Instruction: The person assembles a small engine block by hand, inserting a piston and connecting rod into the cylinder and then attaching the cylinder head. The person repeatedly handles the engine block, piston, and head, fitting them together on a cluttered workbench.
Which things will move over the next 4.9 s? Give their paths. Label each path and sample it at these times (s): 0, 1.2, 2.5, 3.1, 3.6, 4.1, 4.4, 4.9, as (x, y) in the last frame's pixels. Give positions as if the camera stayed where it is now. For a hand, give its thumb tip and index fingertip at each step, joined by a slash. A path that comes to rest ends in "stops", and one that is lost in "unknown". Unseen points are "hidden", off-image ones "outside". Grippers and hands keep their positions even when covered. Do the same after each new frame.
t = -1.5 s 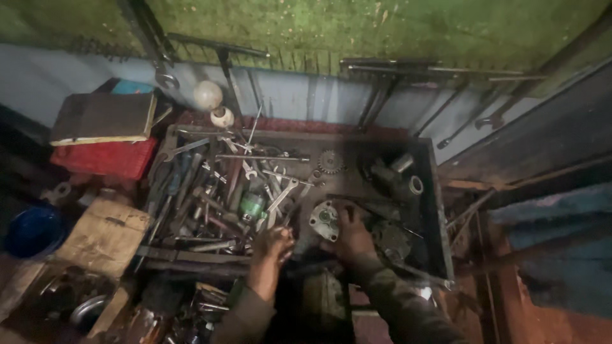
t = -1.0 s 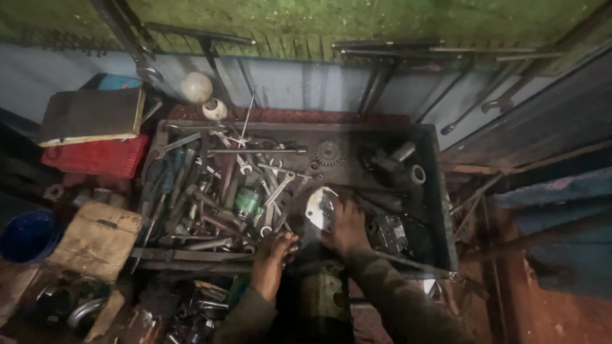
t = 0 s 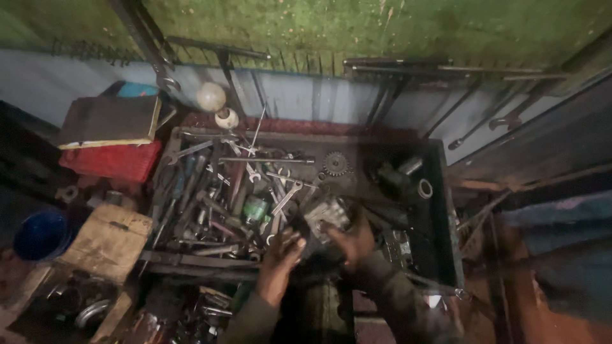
metal block housing with figure-eight bore: (323, 222) (342, 231) (331, 249) (326, 255) (320, 246) (332, 239) (346, 241) (302, 240)
left hand: (296, 243)/(293, 229) (320, 244)/(327, 219) (300, 246)/(313, 227) (297, 246)/(320, 238) (291, 244)/(307, 231) (329, 239)/(315, 215) (339, 248)/(323, 217) (292, 229)/(314, 216)
right hand: (328, 229)/(340, 208) (357, 230)/(335, 225) (353, 242)/(337, 233) (350, 248)/(337, 238) (348, 247)/(341, 234) (335, 257)/(351, 224) (345, 257)/(363, 223) (357, 254)/(350, 228)

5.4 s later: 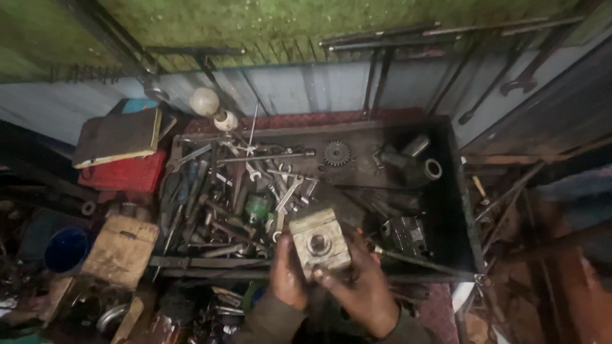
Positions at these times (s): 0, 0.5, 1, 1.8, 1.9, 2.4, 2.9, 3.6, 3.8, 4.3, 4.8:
metal block housing with figure-eight bore: (319, 244) (326, 236) (326, 233) (324, 262) (325, 260) (358, 241) (356, 236) (362, 229) (364, 229) (368, 235) (376, 237)
figure-eight metal bushing: hidden hidden hidden hidden hidden (340, 244) (342, 239) (344, 234) (334, 234) (325, 235) (331, 232)
left hand: (283, 235)/(310, 221) (286, 228)/(299, 211) (292, 235)/(310, 216) (286, 240)/(321, 234) (289, 241)/(320, 232) (330, 225)/(325, 196) (324, 229)/(315, 198) (361, 263)/(328, 207) (357, 265)/(327, 209) (341, 251)/(333, 236) (349, 248)/(339, 220)
right hand: (317, 273)/(322, 236) (330, 266)/(328, 245) (329, 264)/(328, 243) (330, 260)/(336, 213) (330, 261)/(337, 215) (377, 234)/(355, 222) (378, 225)/(359, 217) (382, 223)/(361, 217) (378, 233)/(358, 214) (373, 244)/(375, 220) (384, 245)/(383, 239)

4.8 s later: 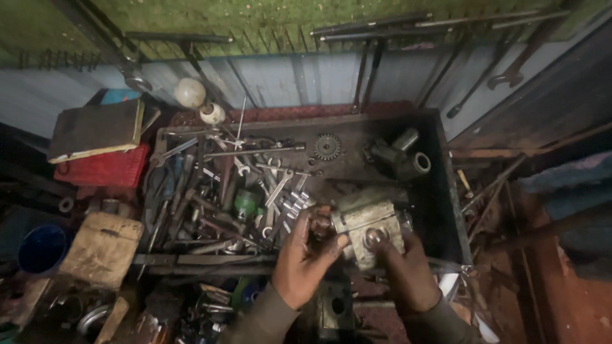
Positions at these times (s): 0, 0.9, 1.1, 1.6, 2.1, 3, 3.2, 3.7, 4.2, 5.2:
metal block housing with figure-eight bore: (369, 229) (360, 235) (363, 231) (371, 227) (409, 222) (422, 253) (419, 257) (411, 273) (414, 284) (408, 335)
left hand: (343, 241)/(333, 212) (334, 242)/(323, 208) (334, 242)/(324, 211) (338, 247)/(334, 209) (321, 233)/(315, 201) (312, 336)/(310, 260) (320, 333)/(315, 262) (339, 283)/(334, 267) (345, 275)/(337, 265) (346, 251)/(346, 238)
right hand: (377, 237)/(376, 231) (364, 240)/(365, 226) (367, 238)/(362, 225) (376, 236)/(355, 242) (412, 225)/(400, 223) (432, 264)/(418, 259) (430, 268)/(418, 262) (423, 276)/(413, 268) (425, 290)/(418, 273) outside/(418, 307)

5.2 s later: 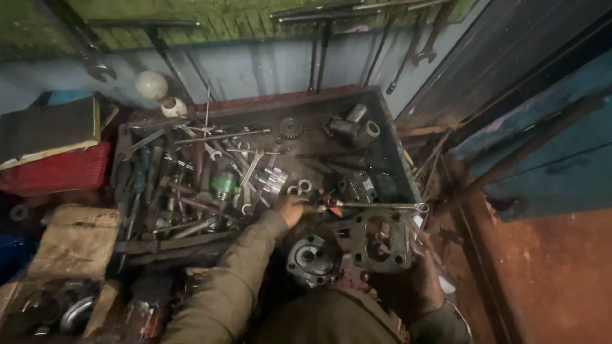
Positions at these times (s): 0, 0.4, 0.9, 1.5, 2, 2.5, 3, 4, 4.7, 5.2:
metal block housing with figure-eight bore: (381, 241) (383, 247) (366, 248) (323, 219) (310, 208) (293, 219) (293, 215) (289, 218) (293, 217) (269, 227)
metal head cover with ring seal: (312, 256) (312, 246) (320, 231) (322, 224) (305, 220) (282, 237) (274, 241) (284, 236) (286, 237) (255, 248)
left hand: (320, 212)/(318, 204) (320, 208)/(315, 205) (323, 204)/(318, 197) (322, 196)/(322, 191) (306, 193)/(315, 181) (282, 197)/(289, 206) (283, 248)/(285, 207) (309, 252)/(272, 200) (308, 253)/(278, 200) (283, 266)/(269, 208)
right hand: (410, 233)/(385, 220) (415, 238)/(391, 221) (371, 256)/(379, 224) (319, 247)/(336, 203) (309, 238)/(329, 189) (296, 239)/(298, 191) (293, 233)/(300, 190) (288, 237)/(291, 190) (303, 232)/(299, 183) (269, 205)/(257, 172)

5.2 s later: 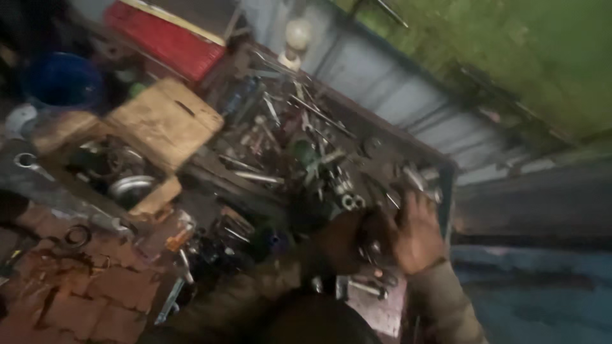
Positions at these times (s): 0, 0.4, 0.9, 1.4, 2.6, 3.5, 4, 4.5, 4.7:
metal block housing with figure-eight bore: (381, 236) (391, 234) (394, 261) (401, 267) (418, 260) (417, 258) (418, 262) (421, 266) (404, 278)
steel gear and shaft assembly: (339, 181) (339, 181) (347, 190) (355, 189) (450, 272) (446, 258) (459, 264) (451, 250) (428, 237)
metal head cover with ring seal: (367, 247) (376, 243) hidden hidden hidden hidden hidden hidden (393, 292)
left hand: (386, 282)/(392, 221) (399, 268)/(399, 206) (390, 284)/(384, 221) (400, 291)/(393, 226) (411, 295)/(429, 229) (412, 293)/(430, 233) (421, 294)/(425, 226) (424, 293)/(423, 221) (408, 313)/(399, 235)
right hand: (384, 216)/(401, 184) (415, 199)/(418, 182) (348, 211)/(346, 184) (350, 203)/(358, 178) (429, 289)/(449, 271) (430, 276)/(447, 265) (463, 275)/(458, 265) (462, 265)/(443, 252) (432, 241)/(421, 234)

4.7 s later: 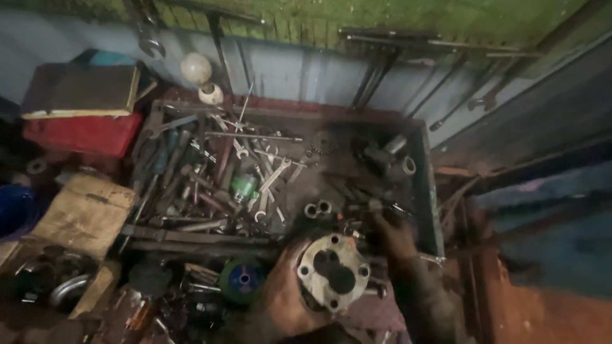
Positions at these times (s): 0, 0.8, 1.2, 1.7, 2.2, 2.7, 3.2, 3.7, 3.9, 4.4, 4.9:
metal block housing with figure-eight bore: (333, 272) (327, 264) (318, 258) (408, 218) (415, 218) (409, 213) stops
figure-eight metal bushing: (318, 208) (318, 208) (318, 208) (318, 208) (318, 208) (318, 199) (381, 229) (352, 260) (331, 258) (332, 261) (329, 255)
steel gear and shaft assembly: (371, 208) (347, 189) stops
metal head cover with ring seal: (316, 296) hidden hidden (331, 263) (333, 263) (332, 259) (328, 253) (326, 257) (320, 261) stops
left hand: (339, 310)/(309, 235) (327, 270)/(315, 237) (324, 278)/(298, 231) (347, 289)/(311, 232) (350, 292)/(315, 234) (345, 288)/(311, 234) (348, 282)/(311, 227) (345, 283)/(313, 230) (342, 286)/(310, 232) (333, 282)/(311, 234) (342, 284)/(312, 231)
right hand: (375, 211)/(367, 206) (349, 240)/(353, 206) (306, 284)/(326, 222) (388, 222)/(421, 198) (372, 209)/(392, 185) (327, 197)/(324, 190) (394, 222)/(364, 220) (363, 259)/(355, 231) (344, 259)/(340, 234) (332, 281)/(340, 256) (374, 253)/(404, 226)

